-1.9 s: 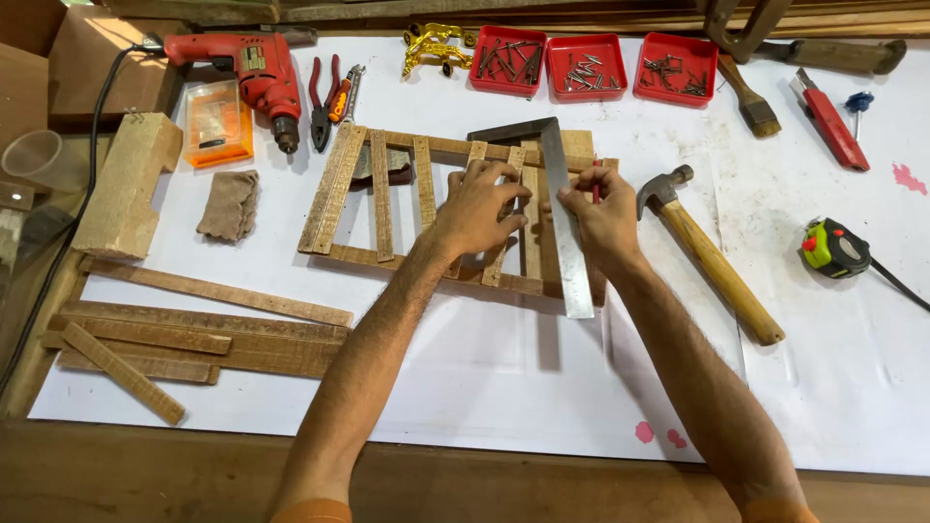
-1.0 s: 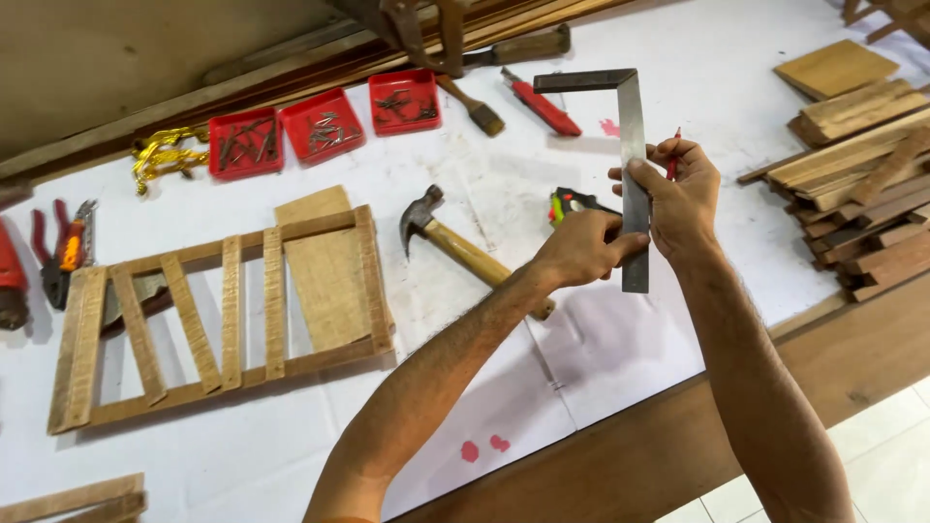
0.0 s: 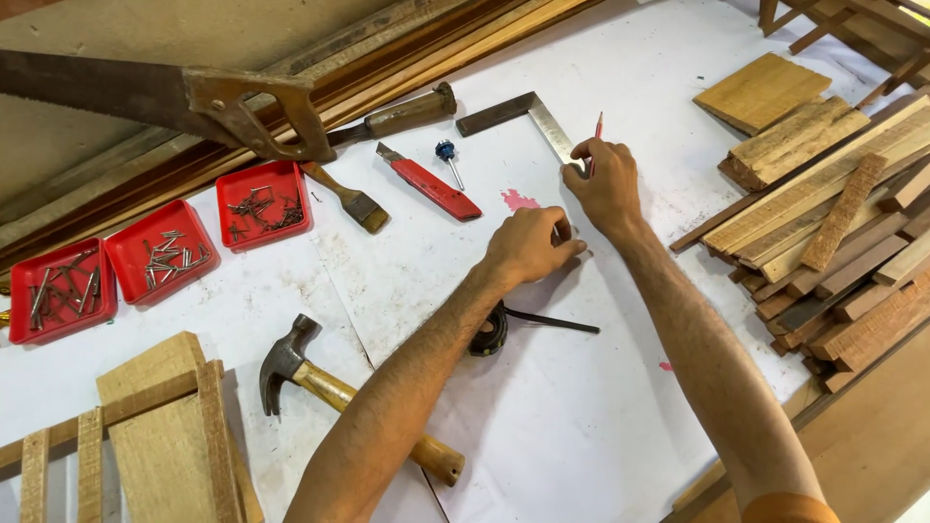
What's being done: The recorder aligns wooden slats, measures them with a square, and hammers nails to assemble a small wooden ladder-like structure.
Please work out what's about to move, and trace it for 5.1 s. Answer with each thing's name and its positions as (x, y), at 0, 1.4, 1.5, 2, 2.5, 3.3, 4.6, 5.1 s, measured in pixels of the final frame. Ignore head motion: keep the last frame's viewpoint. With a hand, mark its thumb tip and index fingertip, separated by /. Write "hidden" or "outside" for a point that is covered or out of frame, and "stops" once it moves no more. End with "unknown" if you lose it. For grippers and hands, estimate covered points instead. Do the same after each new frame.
steel try square: (558, 139) (494, 106) stops
red pencil: (594, 145) (522, 165) stops
short wooden slat: outside outside outside outside outside outside outside (129, 454)
left hand: (587, 251)/(563, 248) (275, 385)/(260, 381) (204, 429)/(190, 422) outside outside outside outside (158, 440)/(146, 407)
right hand: (565, 170)/(576, 158) (264, 394)/(248, 373) (203, 436)/(185, 416) outside outside outside outside (186, 428)/(206, 414)

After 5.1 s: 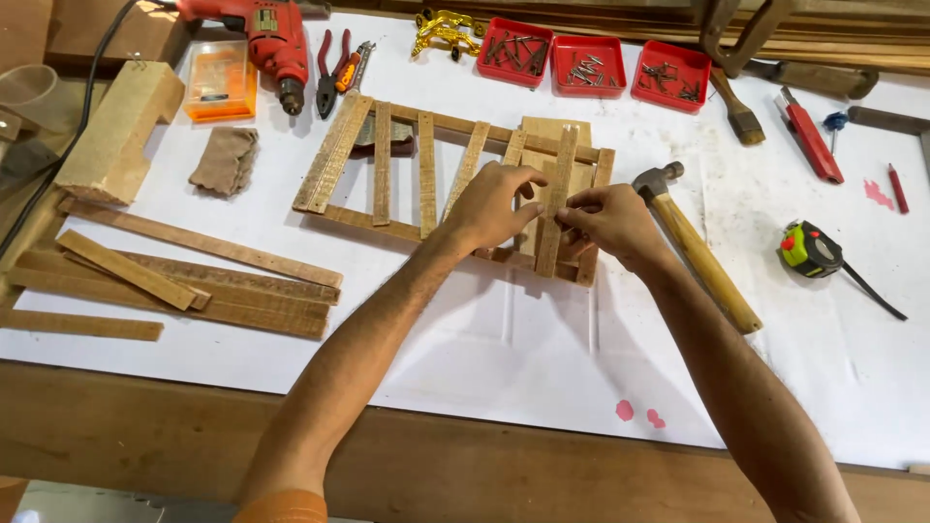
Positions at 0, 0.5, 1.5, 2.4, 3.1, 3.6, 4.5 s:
short wooden slat: (557, 200) (551, 205) (551, 206) (555, 210) (551, 212) (541, 223) (549, 232)
left hand: (546, 206)/(548, 177) (545, 190)/(545, 175) (551, 191)/(549, 172) (557, 194)/(553, 176) (558, 195)/(551, 181) (547, 159)/(552, 147) (554, 169)/(562, 151)
right hand: (562, 212)/(563, 212) (556, 213)/(565, 193) (556, 211)/(568, 197) (563, 213)/(568, 201) (610, 193)/(610, 189) (627, 207)/(631, 192) (576, 170)/(570, 161)

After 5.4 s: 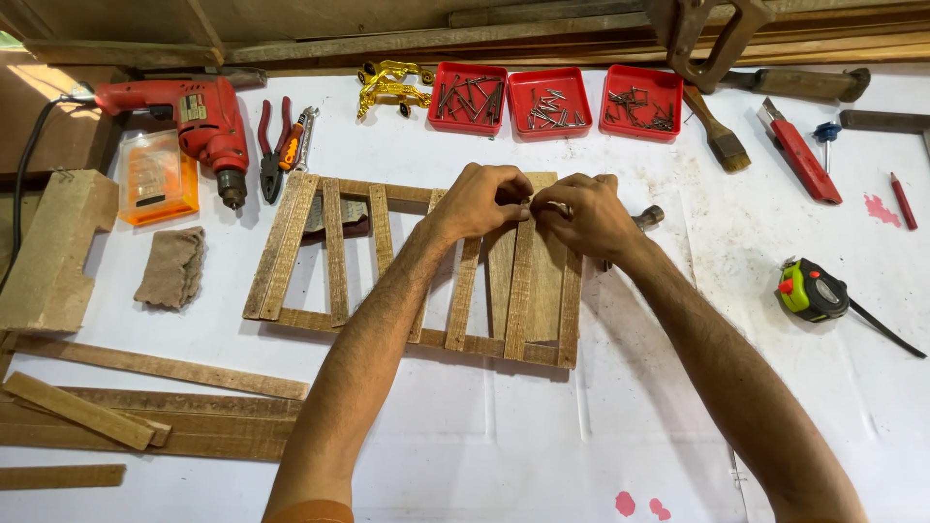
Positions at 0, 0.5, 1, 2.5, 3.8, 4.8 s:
claw hammer: (648, 219) (648, 219) (648, 219) (648, 219) (648, 219) (696, 287)
left hand: (529, 215)/(529, 194) (530, 217)/(529, 195) (534, 213)/(530, 190) (616, 119)/(609, 114) (728, 161)/(722, 148) (537, 188)/(533, 185)
right hand: (538, 218)/(535, 209) (541, 220)/(537, 211) (545, 215)/(546, 202) (627, 117)/(628, 118) (733, 162)/(735, 155) (656, 269)/(675, 258)

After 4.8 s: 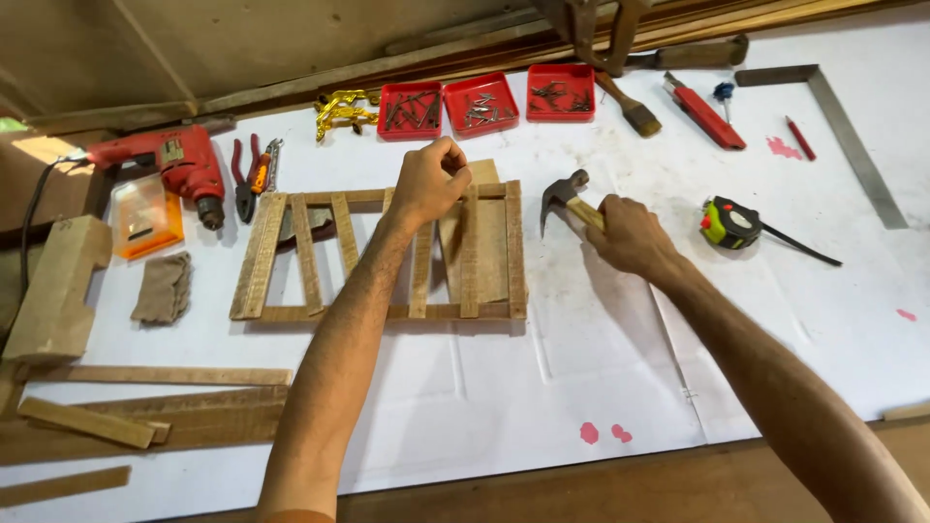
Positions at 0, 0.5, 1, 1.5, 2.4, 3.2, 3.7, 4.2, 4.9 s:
claw hammer: (600, 225) (539, 199) (521, 208) (527, 212) (526, 209) (525, 211) (523, 211) (545, 217) (561, 229)
left hand: (466, 171)/(462, 170) (457, 179)/(452, 176) (458, 190)/(453, 186) (463, 188)/(459, 187) (466, 189)/(463, 187) (469, 190)/(465, 186) (468, 193)/(464, 188) (461, 191)/(460, 189) (480, 189)/(480, 190)
right hand: (588, 229)/(605, 218) (506, 174)/(517, 192) (485, 187)/(498, 203) (492, 194)/(499, 202) (488, 190)/(498, 191) (489, 194)/(502, 204) (490, 194)/(502, 204) (504, 204)/(533, 200) (531, 212)/(546, 205)

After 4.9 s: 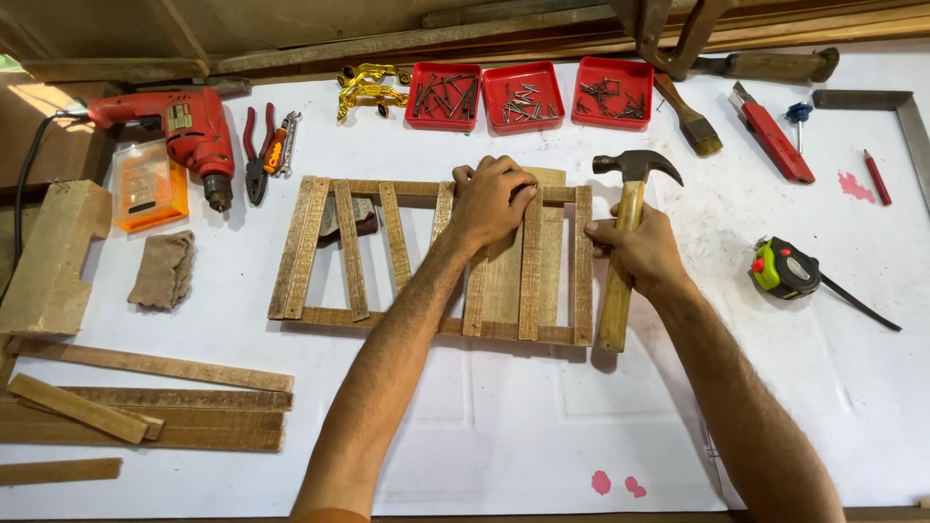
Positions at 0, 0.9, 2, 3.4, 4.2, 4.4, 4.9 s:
claw hammer: (623, 247) (595, 224) (603, 203) (590, 176) (579, 185) stops
wooden ladder-like frame: (436, 260) (411, 252) (420, 216) (438, 216) stops
short wooden slat: (530, 264) (506, 248) (527, 219) stops
left hand: (534, 191)/(534, 191) (504, 178)/(500, 177) (526, 167)/(514, 153) (534, 165)/(520, 152) (536, 170)/(519, 160) (532, 171)/(516, 153) (536, 173)/(515, 166)
right hand: (592, 225)/(607, 217) (564, 201)/(572, 190) (579, 172)/(590, 172) (551, 137)/(563, 150) (547, 145)/(562, 157) stops

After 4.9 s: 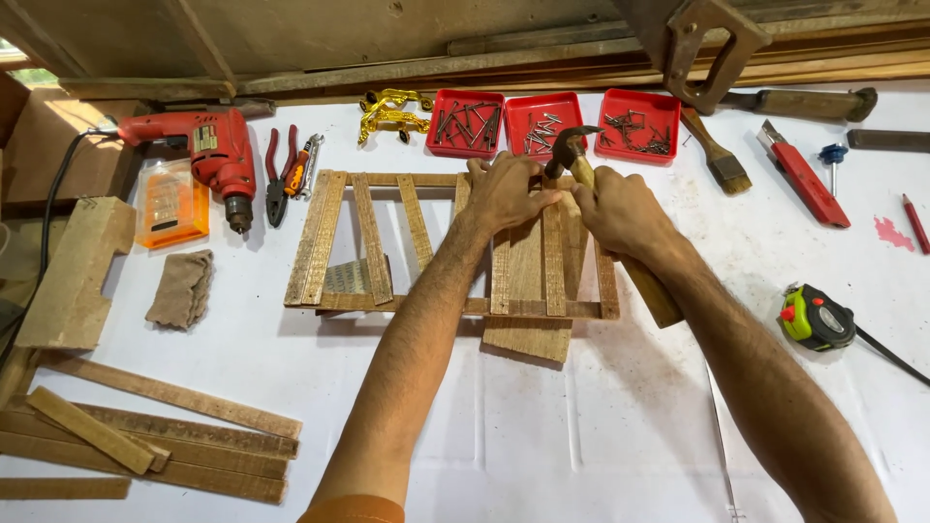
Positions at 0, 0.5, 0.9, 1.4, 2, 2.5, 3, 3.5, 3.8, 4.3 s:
claw hammer: (613, 222) (619, 221) (615, 237) (616, 234) (613, 243) (659, 264) (651, 314) (668, 366) (673, 368) (681, 381)
wooden ladder-like frame: (453, 244) (455, 258) (456, 254) (454, 252) (453, 257) (455, 251) (456, 254) (477, 252) (485, 264) (487, 266)
short wooden slat: (552, 248) (555, 262) (557, 260) (556, 257) (556, 262) (554, 250) (556, 259) (588, 281) (591, 292) (596, 301)
left hand: (565, 205)/(542, 196) (560, 208)/(537, 186) (562, 207)/(538, 191) (560, 205)/(534, 163) (561, 205)/(538, 170) (557, 225)/(548, 200) (559, 353)/(570, 298) (574, 378)/(590, 342) (575, 384)/(595, 354) (573, 386)/(588, 356)
right hand: (577, 184)/(595, 197) (591, 179)/(598, 192) (589, 184)/(596, 195) (584, 200)/(593, 202) (579, 205)/(589, 205) (612, 241)/(642, 249) (619, 291)/(629, 286) (644, 331)/(661, 326) (648, 338)/(664, 331) (647, 348)/(670, 346)

